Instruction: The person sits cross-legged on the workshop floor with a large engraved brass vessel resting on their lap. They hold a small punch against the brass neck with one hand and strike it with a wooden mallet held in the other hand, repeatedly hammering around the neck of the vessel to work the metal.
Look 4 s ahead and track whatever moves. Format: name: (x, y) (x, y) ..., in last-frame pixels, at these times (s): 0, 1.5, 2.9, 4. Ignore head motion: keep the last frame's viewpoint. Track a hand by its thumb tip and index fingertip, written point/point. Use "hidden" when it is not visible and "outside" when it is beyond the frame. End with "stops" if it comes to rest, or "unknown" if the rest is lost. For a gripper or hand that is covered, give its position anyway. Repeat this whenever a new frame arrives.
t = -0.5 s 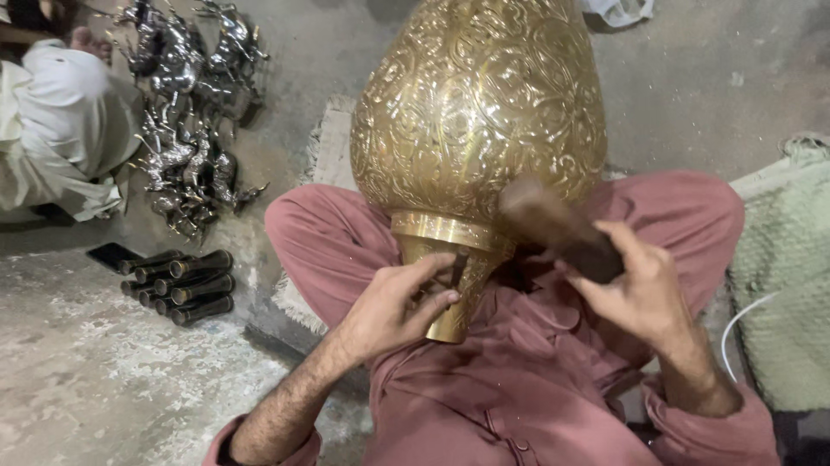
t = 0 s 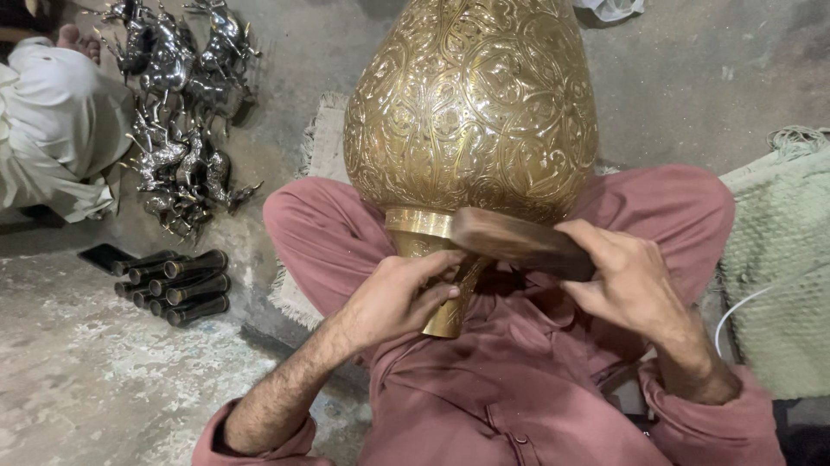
dark wooden mallet: (524, 243) (536, 256) (553, 259) (494, 202)
left hand: (457, 294)/(461, 257) (463, 294)/(477, 264) (466, 290)/(480, 254) (452, 303)/(439, 273)
right hand: (560, 272)/(553, 237) (558, 288)/(557, 251) (541, 300)/(560, 269) (552, 225)/(548, 192)

